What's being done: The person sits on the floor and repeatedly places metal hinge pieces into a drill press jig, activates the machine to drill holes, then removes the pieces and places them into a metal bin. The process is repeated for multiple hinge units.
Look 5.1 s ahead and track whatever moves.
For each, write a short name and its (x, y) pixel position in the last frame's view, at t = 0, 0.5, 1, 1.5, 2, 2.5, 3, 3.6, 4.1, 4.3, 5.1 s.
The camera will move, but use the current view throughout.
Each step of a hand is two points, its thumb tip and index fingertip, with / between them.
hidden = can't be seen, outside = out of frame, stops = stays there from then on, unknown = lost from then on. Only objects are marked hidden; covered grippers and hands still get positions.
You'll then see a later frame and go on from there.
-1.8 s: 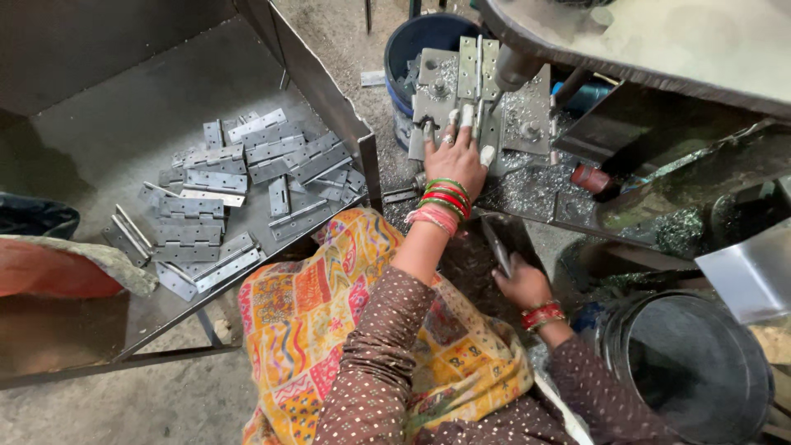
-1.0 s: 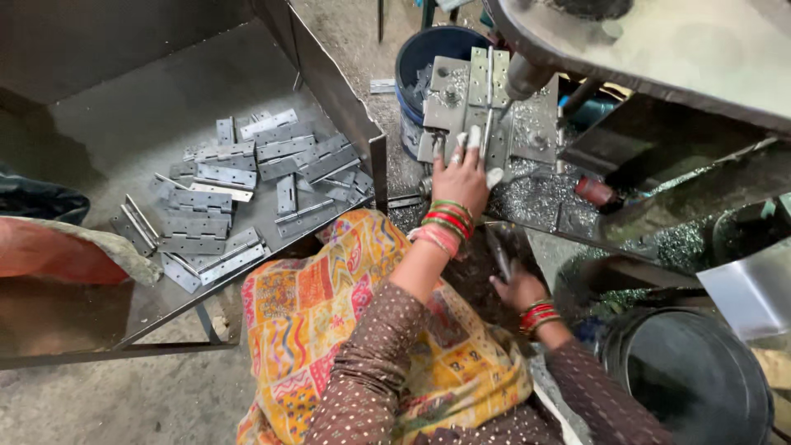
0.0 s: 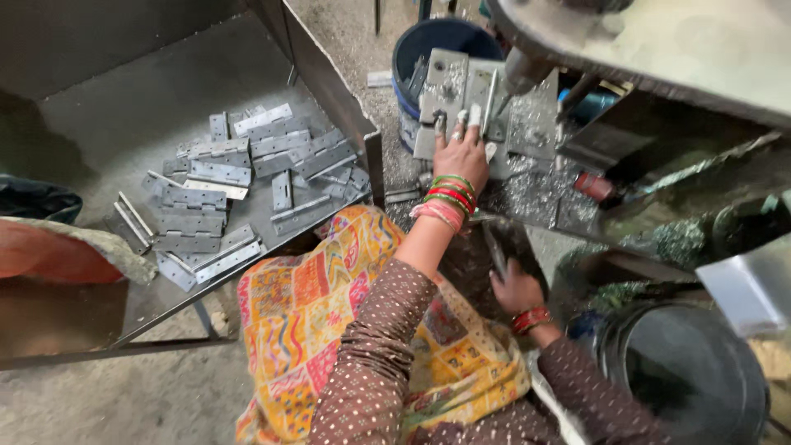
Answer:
drill press lever handle: (497, 255) (495, 257) (503, 238) (497, 236) (502, 239) (496, 256) (498, 256) (496, 255) (501, 252) (508, 246) (512, 235)
steel hinge: (491, 104) (489, 85) (483, 159) (450, 127) (478, 147) (486, 134) (485, 117) (488, 103) (489, 88) stops
left hand: (478, 152)/(478, 143) (475, 139)/(476, 135) (477, 200)/(476, 182) (486, 151)/(482, 144) (478, 178)/(465, 157) (480, 169)/(473, 156) (481, 153)/(475, 140) (480, 151)/(477, 138) (483, 139)/(479, 133) (486, 143)/(481, 132) (451, 161)/(446, 143)
right hand: (484, 272)/(506, 264) (484, 272)/(504, 264) (494, 258)/(518, 253) (490, 257)/(515, 254) (494, 262)/(519, 255) (489, 271)/(510, 259) (490, 269)/(510, 265) (488, 271)/(508, 263) (493, 270)/(516, 261) (494, 266)/(516, 261) (504, 260)/(526, 254)

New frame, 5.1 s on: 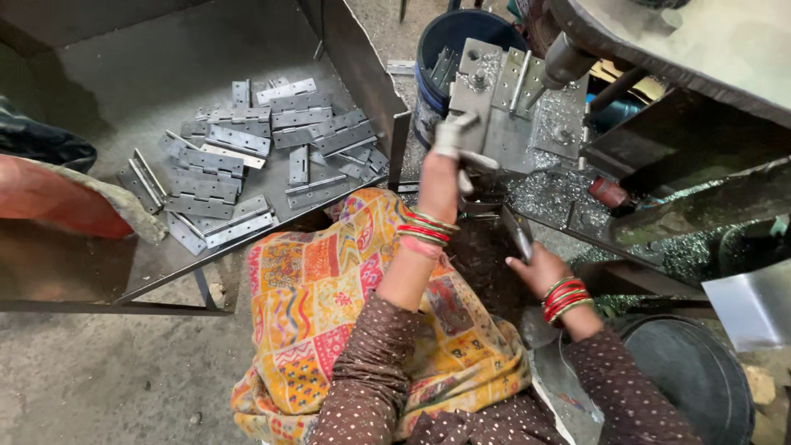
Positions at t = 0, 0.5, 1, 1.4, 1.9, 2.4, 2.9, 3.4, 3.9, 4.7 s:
drill press lever handle: (518, 236) (513, 243) (518, 247) (556, 244) (580, 261) (572, 257) (537, 244) (511, 235) stops
steel hinge: (519, 82) (519, 83) (523, 79) (523, 79) (523, 79) (523, 79) (523, 79) (523, 79) (525, 66) (526, 65)
steel hinge: (344, 133) (344, 133) (344, 133) (344, 133) (362, 147) (349, 135) (347, 124) (513, 132) stops
left hand: (469, 154)/(466, 136) (500, 136)/(496, 132) (482, 151)/(482, 135) (331, 174)/(310, 158) (353, 148)/(335, 128) (341, 161)/(336, 149) (337, 154)/(332, 135) (508, 179)/(514, 164) (496, 161)/(492, 155) (493, 167)/(491, 156)
right hand: (507, 260)/(529, 256) (502, 265)/(529, 263) (505, 265)/(528, 264) (541, 254)/(560, 249) (566, 273)/(584, 271) (556, 269)/(577, 261) (525, 257)/(543, 253) (502, 253)/(521, 248) (499, 258)/(525, 245) (502, 263)/(527, 257)

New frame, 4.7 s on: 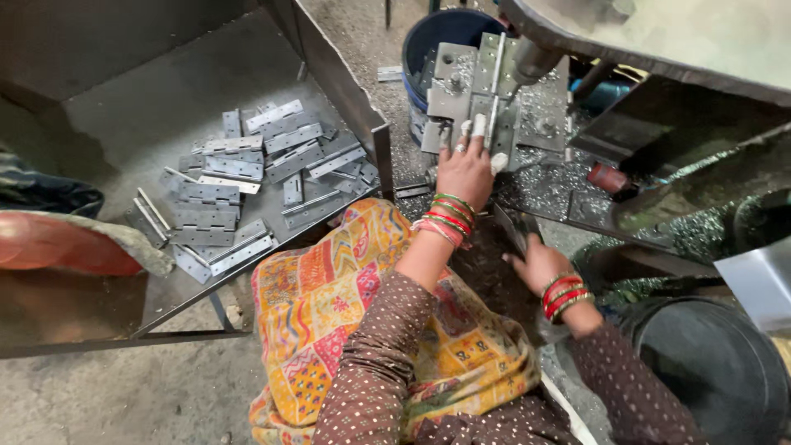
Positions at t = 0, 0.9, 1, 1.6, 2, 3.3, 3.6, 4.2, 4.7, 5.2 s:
drill press lever handle: (512, 234) (506, 247) (510, 242) (515, 233) (503, 250) (508, 229) (507, 228) (507, 248) (503, 246) (510, 243)
steel hinge: (492, 126) (493, 110) (493, 111) (496, 89) (498, 75) (462, 129) (482, 136) (495, 127) (493, 125) (493, 109)
left hand: (483, 166)/(480, 155) (485, 150)/(481, 138) (486, 153)/(482, 143) (483, 138)/(483, 137) (483, 124)/(483, 120) (482, 145)/(476, 123) (482, 176)/(470, 154) (488, 162)/(482, 150) (486, 156)/(479, 142) (489, 143)/(480, 131)
right hand: (507, 259)/(532, 250) (497, 267)/(517, 258) (503, 263)/(526, 252) (509, 259)/(535, 252) (496, 269)/(515, 259) (518, 236)/(533, 228) (519, 237)/(533, 228) (496, 264)/(520, 252) (496, 262)/(515, 256) (500, 259)/(522, 255)

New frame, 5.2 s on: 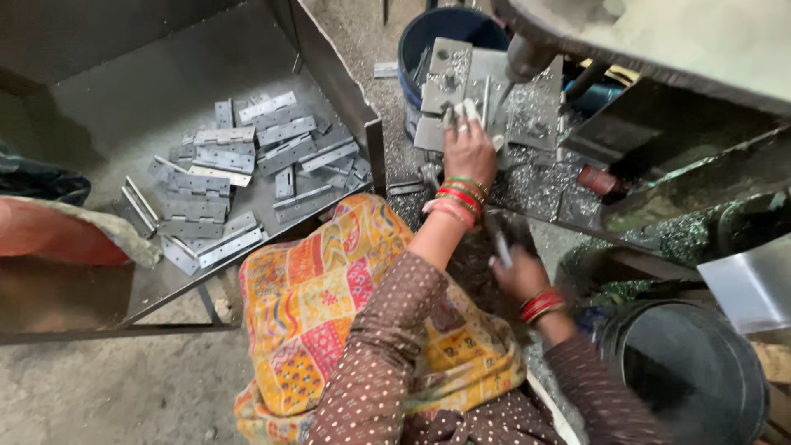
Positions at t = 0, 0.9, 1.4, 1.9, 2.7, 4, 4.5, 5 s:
drill press lever handle: (501, 242) (509, 229) (511, 236) (552, 243) (561, 237) (563, 239) (564, 247) (557, 241)
steel hinge: (487, 108) (490, 86) (491, 75) stops
steel hinge: (328, 155) (328, 155) (328, 155) (328, 155) (334, 153) (326, 165) (331, 172) (321, 169)
left hand: (482, 142)/(474, 130) (480, 139)/(478, 131) (454, 176)/(444, 165) (326, 171)/(326, 152) (335, 167)/(329, 145) (328, 183)/(317, 176) (325, 190)/(320, 184) (327, 183)/(319, 176)
right hand: (490, 257)/(512, 254) (498, 253)/(524, 245) (498, 261)/(516, 256) (538, 257)/(555, 250) (545, 252)/(564, 242) (547, 255)/(566, 246) (548, 263)/(570, 252) (542, 256)/(563, 243)

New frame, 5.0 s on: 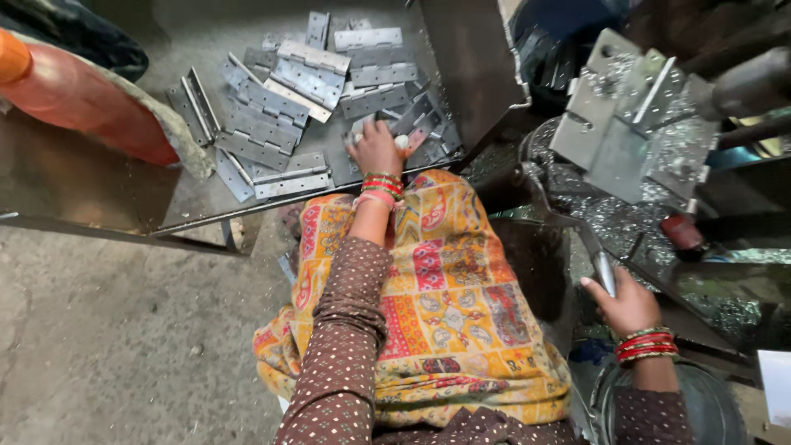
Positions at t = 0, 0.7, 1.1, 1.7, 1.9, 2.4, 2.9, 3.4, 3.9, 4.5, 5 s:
drill press lever handle: (603, 271) (560, 239) (554, 239) (539, 255) (544, 248) (538, 253) (538, 252) (538, 254) (544, 256) (537, 259) (576, 262)
steel hinge: (654, 91) (654, 91) (654, 91) (663, 74) (663, 73) (662, 73) hidden hidden hidden hidden hidden
steel hinge: (398, 124) (534, 131) (601, 144) (605, 138) (606, 136) (604, 134) (605, 116) (615, 99) (619, 87) (619, 82) (588, 192)
left hand: (389, 137)/(384, 127) (479, 156)/(487, 143) (571, 184)/(574, 166) (565, 180)/(565, 165) (566, 178)/(566, 162) (568, 174)/(569, 156) (574, 160)/(571, 145) (577, 147)/(579, 134) (583, 129)/(582, 120) (578, 123)/(580, 116) (570, 213)/(574, 199)
right hand: (585, 281)/(606, 274) (547, 259)/(569, 260) (542, 258)/(564, 256) (529, 270)/(548, 270) (531, 269)/(554, 268) (525, 267)/(546, 265) (523, 264)/(547, 258) (523, 266)/(544, 268) (528, 273)/(550, 275) (522, 272)/(542, 269) (587, 248)/(612, 243)

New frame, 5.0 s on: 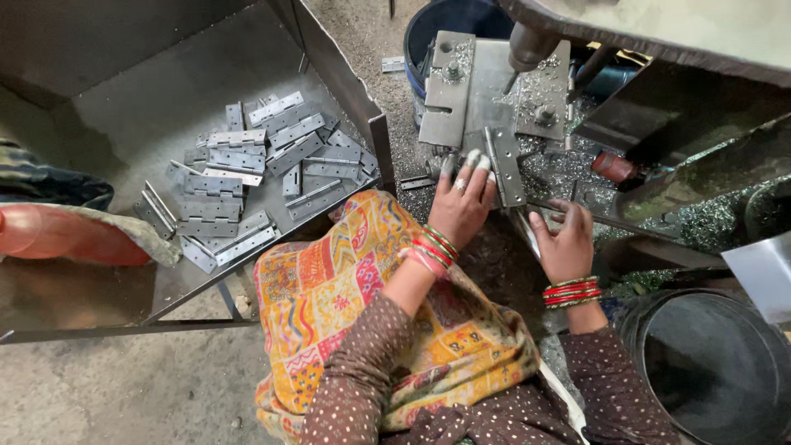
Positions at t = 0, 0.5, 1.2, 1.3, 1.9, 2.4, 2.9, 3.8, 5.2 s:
drill press lever handle: (528, 232) (518, 223) (517, 216) (518, 224) (518, 228) (523, 224) (523, 223) (563, 237) (588, 249)
steel hinge: (496, 167) (453, 123) (497, 115) (497, 115) (495, 99) (498, 86) (499, 74) (499, 67) (499, 67)
left hand: (491, 191)/(489, 177) (490, 134)/(487, 121) (493, 143)/(489, 124) (493, 144)/(488, 127) (496, 129)/(486, 115) (494, 134)/(493, 123) (492, 126)/(490, 115) (312, 163)/(304, 146) (332, 156)/(329, 149)
right hand: (532, 216)/(554, 204) (531, 218)/(550, 205) (526, 229)/(548, 216) (516, 241)/(538, 227) (510, 251)/(532, 245) (511, 250)/(537, 242) (514, 249)/(541, 241) (549, 256)/(570, 249) (570, 263)/(588, 262)

